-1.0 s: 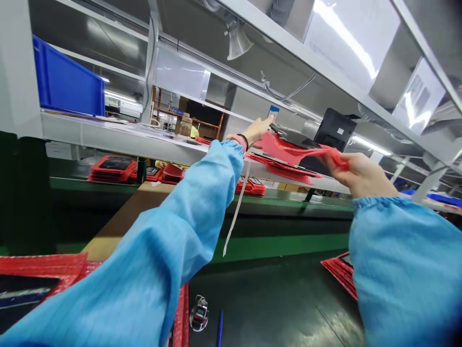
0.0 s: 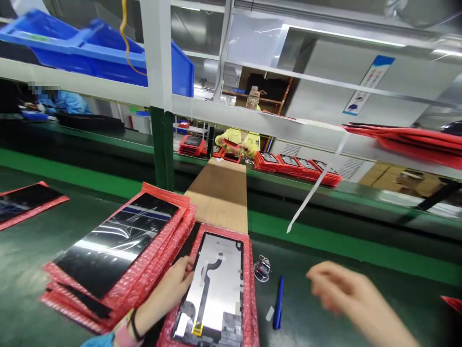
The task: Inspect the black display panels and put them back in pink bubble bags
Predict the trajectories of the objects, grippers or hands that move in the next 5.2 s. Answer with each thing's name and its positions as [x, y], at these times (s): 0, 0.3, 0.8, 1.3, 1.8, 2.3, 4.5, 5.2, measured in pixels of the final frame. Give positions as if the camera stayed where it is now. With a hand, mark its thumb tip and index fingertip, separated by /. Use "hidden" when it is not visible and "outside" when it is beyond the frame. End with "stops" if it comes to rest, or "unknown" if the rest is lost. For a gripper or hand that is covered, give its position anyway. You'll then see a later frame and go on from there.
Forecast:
black display panel: [214, 287] [213, 289] [217, 288] [215, 294] [254, 256] [242, 240] [269, 232] [216, 206]
left hand: [191, 269]/[196, 267] [191, 269]/[194, 271] [197, 271]/[196, 279] [195, 271]/[197, 271] unknown
right hand: [310, 270]/[311, 277] [237, 292]/[243, 304] [236, 291]/[246, 294] [237, 304]/[241, 283] [283, 279]/[289, 248] [276, 274]/[288, 235] [315, 274]/[282, 247] [242, 254]/[285, 223]

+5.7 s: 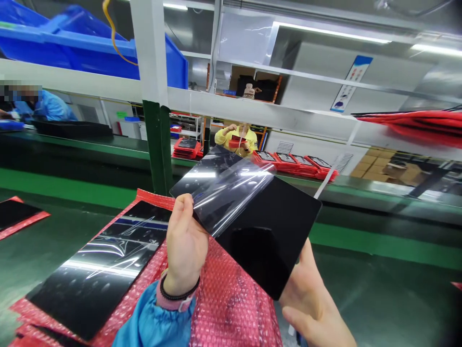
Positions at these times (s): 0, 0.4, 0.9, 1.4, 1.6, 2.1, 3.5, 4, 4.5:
black display panel: [247, 217] [248, 221] [235, 232] [234, 236] [236, 243] [246, 265] [260, 267] [272, 270] [314, 287]
left hand: [190, 195]/[193, 202] [190, 197]/[191, 199] [183, 198]/[186, 194] [185, 196]/[186, 196] [188, 198]/[187, 201] [204, 209]/[210, 215] [213, 235]/[218, 246] [221, 250]/[238, 263] [254, 285]/[241, 231]
right hand: [286, 297]/[291, 222] [277, 286]/[277, 227] [275, 276]/[278, 290] [301, 279]/[297, 312] [295, 272]/[286, 298] [272, 278]/[264, 241] [261, 297]/[313, 278] unknown

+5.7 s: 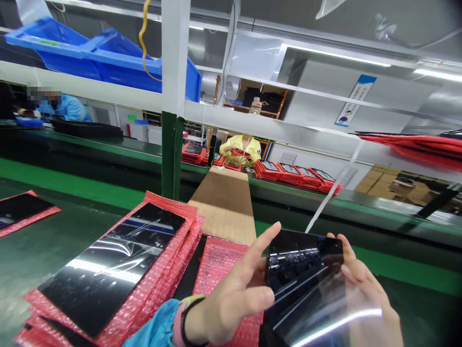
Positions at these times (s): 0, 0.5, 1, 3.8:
black display panel: [305, 294] [305, 292] [306, 300] [295, 300]
left hand: [278, 302]/[279, 229] [266, 272]/[282, 265] [269, 267]/[282, 259] [261, 256]/[259, 218]

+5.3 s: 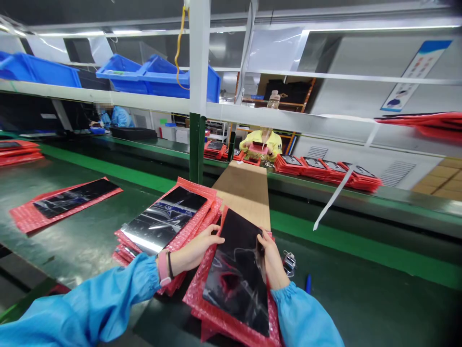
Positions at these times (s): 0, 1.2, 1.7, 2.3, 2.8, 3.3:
black display panel: [238, 272] [162, 225] stops
pink bubble bag: [235, 281] [163, 231] stops
black display panel: hidden [240, 274] [239, 273] [248, 265] [258, 267] [304, 247]
left hand: [224, 242]/[224, 233] [164, 205]/[169, 196] [215, 278]/[222, 255] [215, 264]/[216, 244] [237, 256]/[238, 241] [232, 231]/[236, 241]
right hand: [257, 230]/[257, 225] [288, 259]/[285, 260] [259, 275]/[265, 289] [271, 277]/[270, 256] [291, 310]/[291, 256] [322, 288]/[334, 260]

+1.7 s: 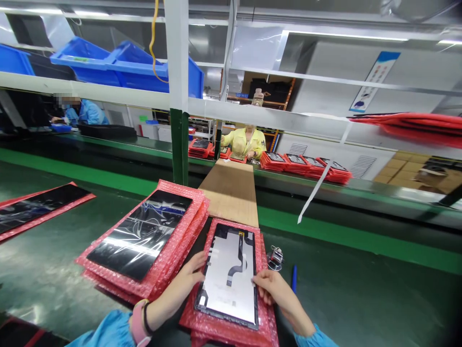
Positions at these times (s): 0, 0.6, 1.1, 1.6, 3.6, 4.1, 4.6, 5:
black display panel: [230, 274] [238, 265] [248, 267] [290, 241] [278, 224] [283, 207] [291, 208] [238, 185]
left hand: [205, 283]/[211, 257] [204, 269]/[205, 247] [226, 259]/[226, 242] [220, 233]/[225, 242] [212, 189]/[216, 185] [274, 246]/[291, 254] [240, 186]/[238, 189] [205, 186]/[206, 186]
right hand: [248, 273]/[256, 285] [261, 274]/[258, 253] [281, 307]/[278, 252] [308, 280]/[317, 251] [351, 256]/[290, 225] unknown

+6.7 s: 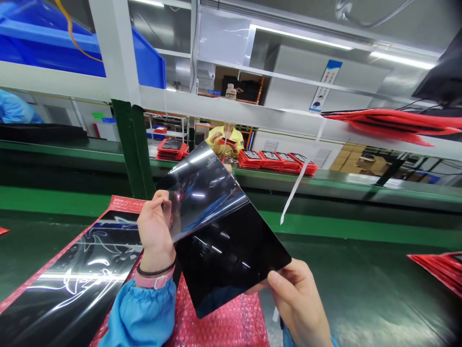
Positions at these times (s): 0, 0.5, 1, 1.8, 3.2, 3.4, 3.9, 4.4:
black display panel: [219, 231] [219, 239] [231, 261] [232, 265] [267, 262] [269, 262] stops
left hand: [163, 199]/[161, 203] [169, 199]/[164, 210] [186, 205]/[184, 217] [179, 208]/[201, 218] [222, 258]/[204, 248] [239, 276]/[222, 245] [247, 278]/[237, 222] [241, 288]/[244, 248]
right hand: [266, 273]/[258, 275] [275, 254]/[264, 267] [288, 270]/[272, 252] [243, 278]/[249, 243] unknown

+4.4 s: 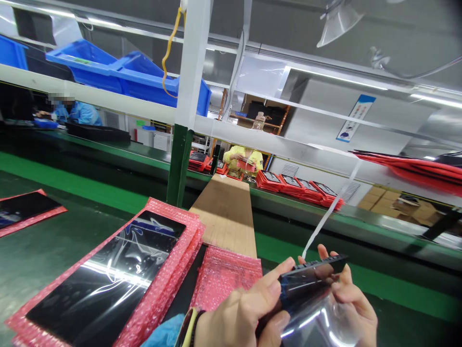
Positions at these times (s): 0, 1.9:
black display panel: [303, 299] [285, 319]
left hand: [275, 322]/[284, 280] [248, 249]/[259, 227]

